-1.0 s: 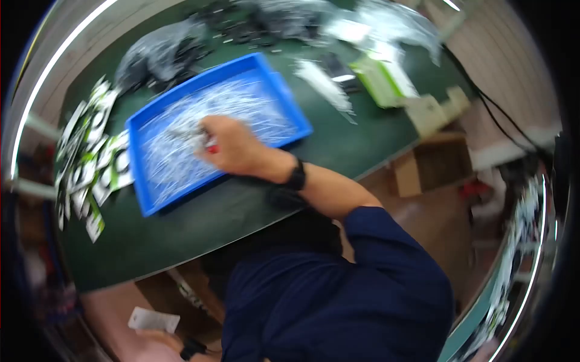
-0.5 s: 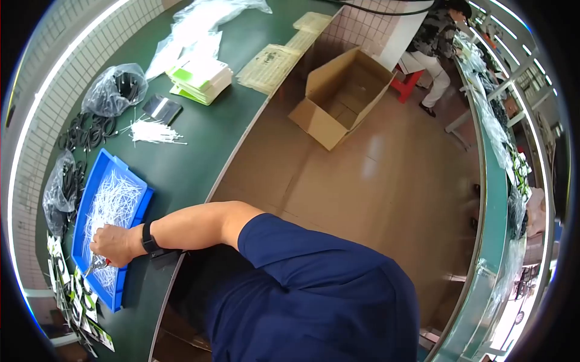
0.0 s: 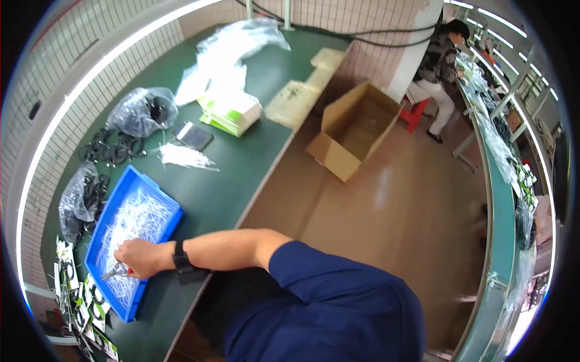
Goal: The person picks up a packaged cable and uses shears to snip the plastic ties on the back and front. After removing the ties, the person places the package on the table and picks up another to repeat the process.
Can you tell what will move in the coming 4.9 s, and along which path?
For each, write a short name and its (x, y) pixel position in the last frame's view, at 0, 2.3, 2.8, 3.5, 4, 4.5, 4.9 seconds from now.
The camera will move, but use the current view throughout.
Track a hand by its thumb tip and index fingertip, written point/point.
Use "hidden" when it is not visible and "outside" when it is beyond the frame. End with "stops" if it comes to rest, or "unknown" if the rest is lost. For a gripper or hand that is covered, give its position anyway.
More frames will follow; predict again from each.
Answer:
red-handled metal shears: hidden hidden hidden (122, 208) (104, 249) (114, 252) (115, 255)
USB-C cable on white and green card: hidden hidden hidden (99, 268) (87, 270) (91, 272) (95, 271)

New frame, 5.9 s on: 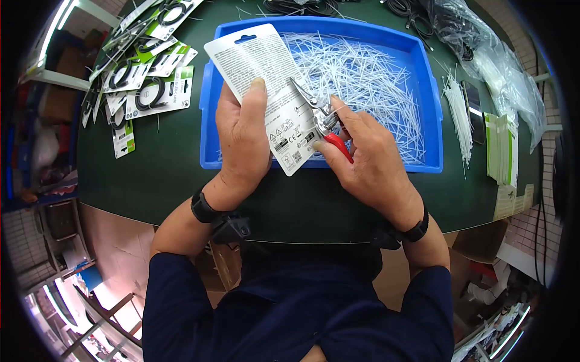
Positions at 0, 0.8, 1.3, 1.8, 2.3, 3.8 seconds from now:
red-handled metal shears: (323, 116) (313, 130) (311, 130) (310, 133) (312, 130) (381, 90)
USB-C cable on white and green card: (267, 98) (246, 84) (246, 86) (247, 89) (250, 87) (279, 46)
left hand: (253, 83)/(263, 64) (223, 69)/(234, 54) (223, 72)/(232, 57) (226, 72)/(237, 57) (228, 69)/(243, 57) (251, 33)/(265, 33)
right hand: (320, 149)/(336, 100) (327, 164)/(322, 106) (321, 163)/(323, 105) (322, 167)/(321, 112) (321, 165)/(321, 108) (365, 127)/(388, 67)

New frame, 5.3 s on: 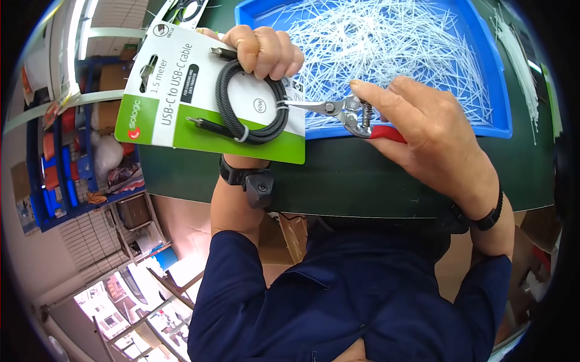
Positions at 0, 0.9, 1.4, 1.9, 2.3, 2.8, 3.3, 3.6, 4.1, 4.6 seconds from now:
red-handled metal shears: (349, 112) (366, 115) (405, 80) (415, 61) (410, 59) (406, 59) (386, 56) (379, 60) (378, 57) (389, 43)
USB-C cable on white and green card: (214, 94) (274, 111) (184, 154) (216, 227) hidden hidden hidden hidden hidden hidden
USB-C cable on white and green card: (195, 84) (195, 84) (195, 84) (195, 84) (195, 84) (196, 71) (220, 59) (272, 28) (277, 32) (295, 29)
left hand: (200, 33)/(242, 71) (284, 49)/(301, 90) (156, 96)/(187, 131) (154, 245)/(168, 233) (176, 149)/(167, 139) (186, 101)/(182, 81) (169, 63)/(195, 42) (224, 27)/(243, 9) (240, 37)/(249, 16) (279, 57)/(281, 19)
right hand: (386, 132)/(357, 88) (342, 137)/(352, 106) (389, 97)/(387, 69) (399, 83)/(390, 44) (396, 81)/(389, 46) (388, 92)/(385, 36) (388, 103)/(381, 25) (395, 99)/(391, 23) (392, 99)/(387, 22) (397, 86)/(396, 13)

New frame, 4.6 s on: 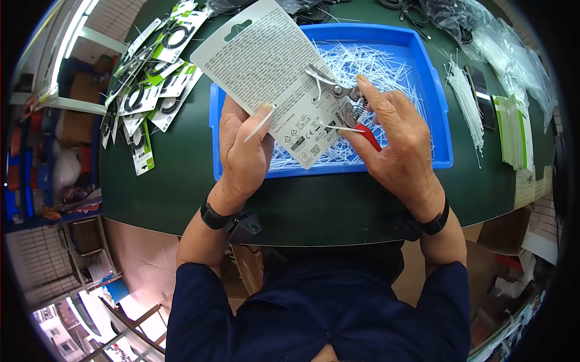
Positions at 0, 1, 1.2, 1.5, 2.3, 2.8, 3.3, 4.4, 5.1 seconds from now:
red-handled metal shears: (347, 100) (336, 107) (335, 107) (336, 112) (323, 131) (317, 134) (307, 137) (308, 141) (362, 96)
USB-C cable on white and green card: (275, 83) (268, 89) (262, 88) (258, 94) (237, 95) (241, 99) (245, 102) (257, 103) (257, 69)
left hand: (260, 107)/(265, 73) (254, 104)/(244, 67) (258, 113)/(238, 70) (259, 120)/(230, 74) (214, 84)/(223, 68) (220, 88)/(228, 71) (223, 95)/(238, 76) (243, 102)/(251, 79) (225, 65)/(246, 59)
right hand: (350, 134)/(357, 77) (339, 141)/(347, 82) (344, 141)/(348, 83) (336, 144)/(342, 87) (333, 158)/(327, 109) (328, 164)/(320, 114) (319, 168)/(311, 114) (316, 170)/(309, 117) (357, 139)/(365, 72)

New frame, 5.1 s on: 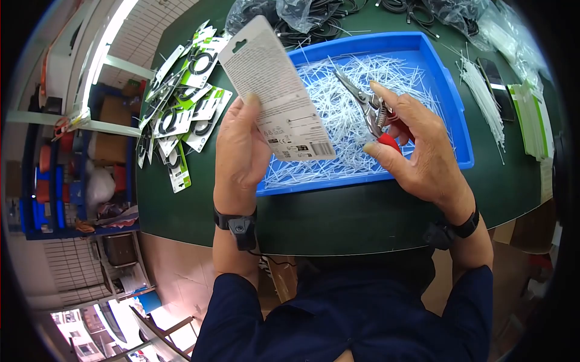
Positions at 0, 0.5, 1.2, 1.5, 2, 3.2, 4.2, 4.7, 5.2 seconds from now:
red-handled metal shears: (372, 108) (316, 178) (321, 185) (324, 181) (333, 200) (374, 123) (366, 121) (355, 124) (347, 124)
USB-C cable on white and green card: (276, 93) (217, 151) (230, 183) (227, 188) (262, 166) hidden hidden hidden hidden
USB-C cable on white and green card: (172, 122) (172, 122) (172, 122) (172, 122) (172, 122) (172, 122) (139, 122) (277, 107) (286, 116)
left hand: (248, 91)/(266, 84) (226, 99)/(241, 138) (206, 119)/(255, 160) (194, 127)/(250, 158) (271, 135)/(289, 149) (135, 254)/(146, 246) (146, 132)/(139, 125) (253, 100)/(263, 87) (270, 111)/(281, 96)
right hand: (373, 149)/(372, 84) (341, 203)/(319, 161) (349, 203)/(320, 169) (354, 196)/(325, 166) (328, 190)/(320, 174) (362, 151)/(357, 112) (349, 154)/(355, 95) (366, 159)/(362, 101) (358, 156)/(354, 99)

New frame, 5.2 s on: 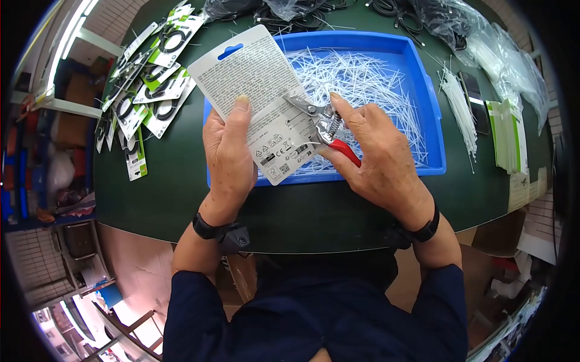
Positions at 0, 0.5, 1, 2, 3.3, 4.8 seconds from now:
red-handled metal shears: (323, 119) (317, 127) (310, 144) (301, 144) (298, 150) (292, 171)
USB-C cable on white and green card: (257, 104) (257, 113) (232, 105) (244, 110) (262, 107) (189, 135)
left hand: (242, 97)/(254, 82) (240, 104)/(253, 87) (203, 95)/(219, 82) (215, 104)/(239, 86) (230, 106)/(253, 85) (203, 72)/(213, 122)
right hand: (331, 153)/(335, 93) (325, 160)/(330, 105) (328, 170)/(316, 121) (316, 176)/(308, 120) (313, 178)/(307, 127) (316, 195)/(296, 152)

